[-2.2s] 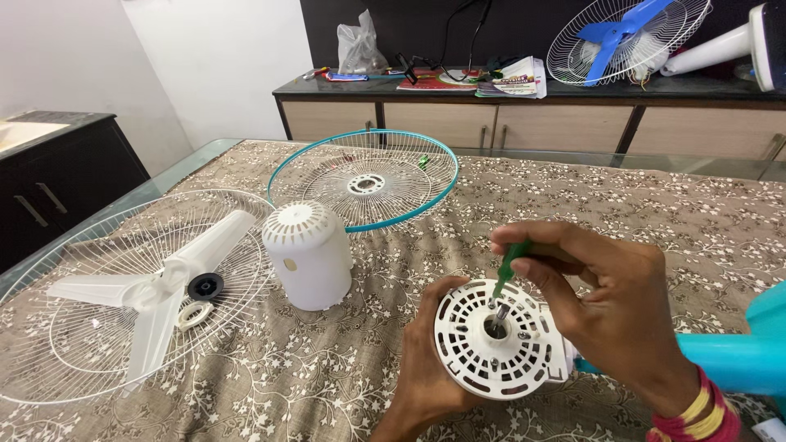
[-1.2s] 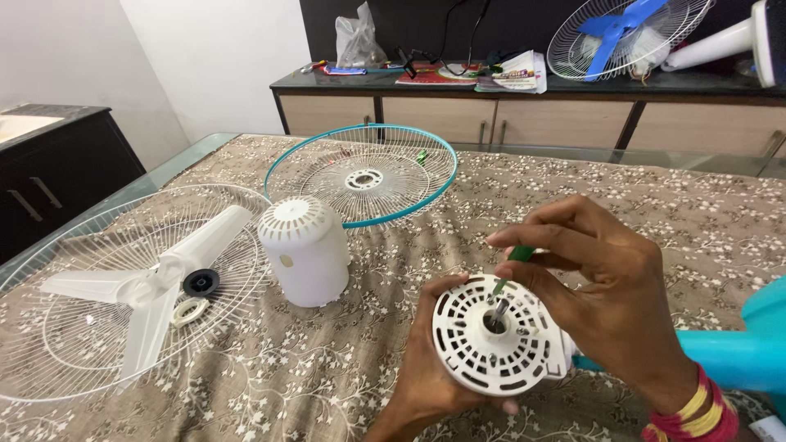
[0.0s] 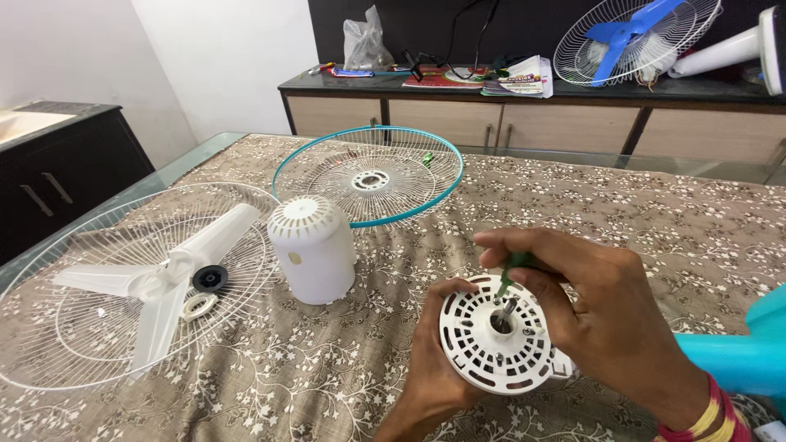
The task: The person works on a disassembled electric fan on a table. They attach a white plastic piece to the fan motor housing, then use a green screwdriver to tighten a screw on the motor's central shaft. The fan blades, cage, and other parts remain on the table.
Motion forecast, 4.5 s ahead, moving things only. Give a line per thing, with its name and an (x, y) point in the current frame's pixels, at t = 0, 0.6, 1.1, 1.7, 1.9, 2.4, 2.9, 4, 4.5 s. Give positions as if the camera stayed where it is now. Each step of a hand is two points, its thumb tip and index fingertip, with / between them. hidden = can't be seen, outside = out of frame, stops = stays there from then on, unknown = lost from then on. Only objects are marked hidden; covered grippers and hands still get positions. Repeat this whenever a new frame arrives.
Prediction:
green screwdriver: (511, 270) (525, 260) (523, 263) (516, 267) (521, 265) (527, 260) (511, 261) (543, 240) (604, 227)
left hand: (511, 376)/(472, 288) (514, 371)/(482, 291) (511, 371)/(487, 309) (508, 377)/(483, 306) (509, 376)/(482, 303) (519, 404)/(489, 297) (516, 392)/(487, 304) (515, 375)/(483, 300) (504, 374)/(479, 305)
right hand: (517, 273)/(487, 233) (517, 263)/(528, 220) (529, 262)/(507, 233) (518, 275)/(491, 226) (519, 275)/(498, 233) (511, 267)/(531, 217) (504, 270)/(501, 228) (548, 238)/(544, 202) (611, 227)/(608, 180)

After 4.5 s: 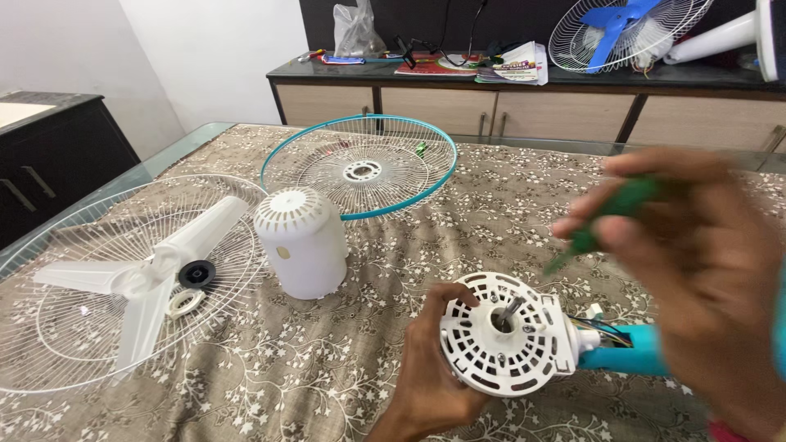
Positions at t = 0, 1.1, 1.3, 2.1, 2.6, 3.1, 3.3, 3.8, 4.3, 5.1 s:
green screwdriver: (602, 221) (545, 345) (530, 356) (519, 363) (528, 375) (536, 366) (531, 370) (533, 369) (553, 354) hidden
left hand: (499, 371)/(474, 302) (512, 393)/(480, 313) (514, 396)/(474, 306) (517, 397)/(474, 290) (514, 395)/(471, 284) (516, 394)/(468, 280) (521, 394)/(466, 274) (522, 398)/(472, 276) (522, 399)/(469, 277) (518, 383)/(480, 288)
right hand: (609, 221)/(607, 172) (519, 371)/(528, 348) (517, 371)/(529, 347) (540, 370)/(516, 336) (537, 372)/(508, 335) (538, 387)/(505, 332) (534, 382)/(514, 336) (544, 392)/(506, 333) (541, 368)/(519, 323) outside

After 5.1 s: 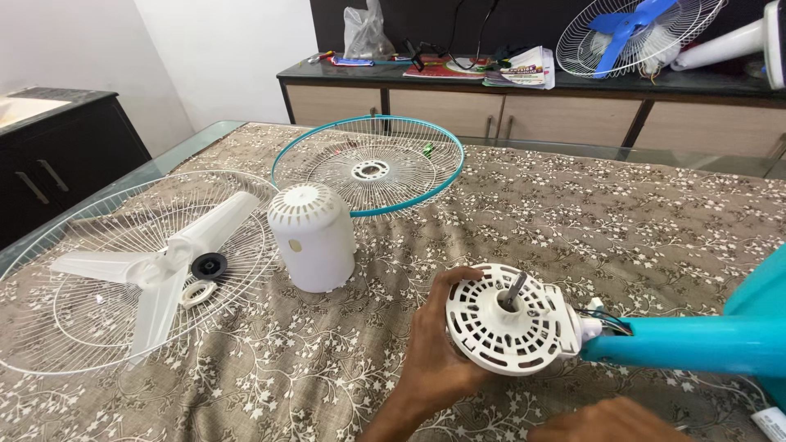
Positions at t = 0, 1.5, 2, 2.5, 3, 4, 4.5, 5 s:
green screwdriver: hidden (534, 249) (539, 256) (537, 254) (532, 257) (526, 247) (527, 239) (542, 232)
left hand: (516, 366)/(482, 278) (512, 355)/(470, 282) (515, 358)/(465, 287) (515, 363)/(480, 282) (507, 370)/(486, 291) (509, 401)/(503, 256) (520, 390)/(488, 262) (525, 387)/(499, 254)
right hand: outside (528, 244)/(518, 247) (522, 261)/(531, 259) (521, 262)/(529, 250) (513, 264)/(524, 230) (505, 263)/(491, 195) (509, 257)/(498, 170) (524, 261)/(518, 166)

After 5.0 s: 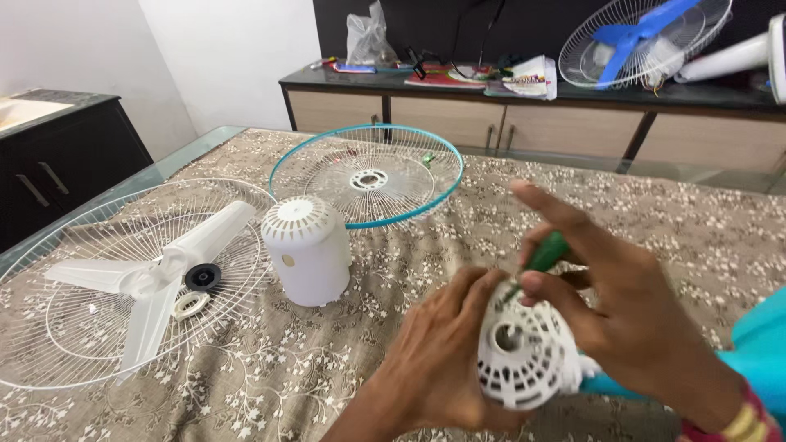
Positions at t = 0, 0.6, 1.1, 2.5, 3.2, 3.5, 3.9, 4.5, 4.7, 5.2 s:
green screwdriver: (539, 260) (577, 256) (557, 296) (582, 286) (575, 286) (582, 284) (560, 300) (578, 305) (573, 309) (569, 308)
white fan motor housing on teal stand: (512, 349) (511, 335) (506, 329) (513, 327) (507, 325) (504, 322) (504, 324) (504, 328) (503, 328) (504, 339)
left hand: (520, 421)/(496, 277) (516, 399)/(491, 268) (530, 393)/(482, 267) (535, 391)/(488, 281) (531, 383)/(481, 277) (527, 378)/(475, 271) (535, 395)/(486, 269) (506, 393)/(488, 269) (511, 391)/(487, 267) (506, 403)/(490, 275)
right hand: (520, 289)/(516, 190) (559, 265)/(538, 242) (527, 338)/(524, 303) (533, 329)/(522, 271) (523, 326)/(534, 315) (521, 302)/(531, 289) (516, 308)/(509, 288) (516, 305)/(506, 289) (510, 316)/(501, 294) (514, 309)/(496, 285)

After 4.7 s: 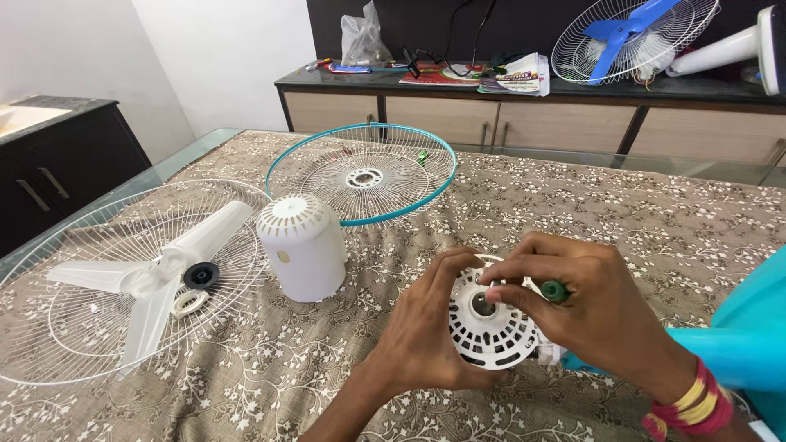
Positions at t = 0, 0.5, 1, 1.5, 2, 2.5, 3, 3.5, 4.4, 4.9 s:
green screwdriver: (554, 291) (549, 291) (545, 291) (546, 287) (549, 287) (545, 291) (540, 289) (537, 292) (540, 293) (542, 298)
white fan motor housing on teal stand: (490, 314) (491, 325) (488, 321) (488, 318) (486, 319) (482, 322) (488, 323) (483, 324) (483, 322) (479, 330)
left hand: (498, 374)/(475, 256) (494, 385)/(478, 264) (496, 384)/(478, 266) (499, 388)/(478, 263) (492, 388)/(475, 284) (487, 387)/(473, 289) (496, 391)/(479, 298) (484, 390)/(475, 297) (487, 390)/(475, 298) (463, 398)/(469, 297)
right hand: (494, 300)/(486, 280) (498, 294)/(481, 271) (495, 293)/(480, 272) (494, 287)/(477, 263) (497, 289)/(479, 262) (496, 293)/(474, 266) (494, 290)/(475, 263) (491, 292)/(468, 264) (494, 291)/(473, 263) (496, 304)/(468, 279)

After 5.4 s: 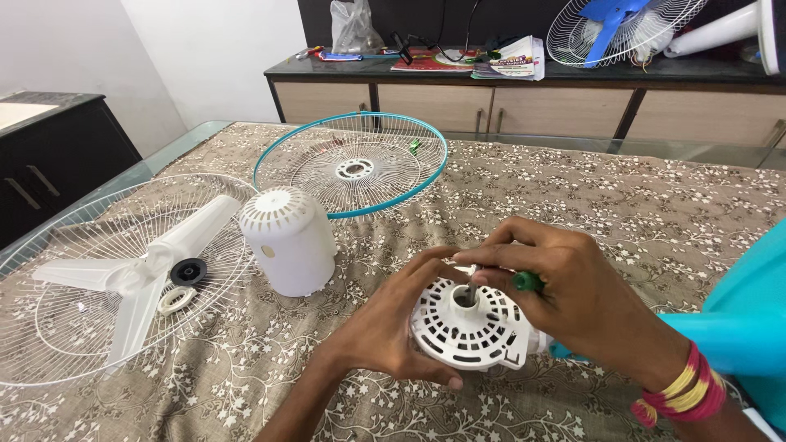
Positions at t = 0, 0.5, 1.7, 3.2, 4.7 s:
green screwdriver: (528, 282) (569, 255) (481, 249) outside hidden
white fan motor housing on teal stand: (467, 316) (475, 312) (475, 303) (486, 315) (490, 321)
left hand: (454, 389)/(461, 277) (459, 355)/(464, 281) (459, 353)/(449, 257) (471, 354)/(446, 252) (481, 360)/(456, 268)
right hand: (477, 285)/(457, 260) (503, 250)/(482, 231) (455, 274)/(449, 259) (498, 381)/(491, 257) (491, 389)/(503, 281)

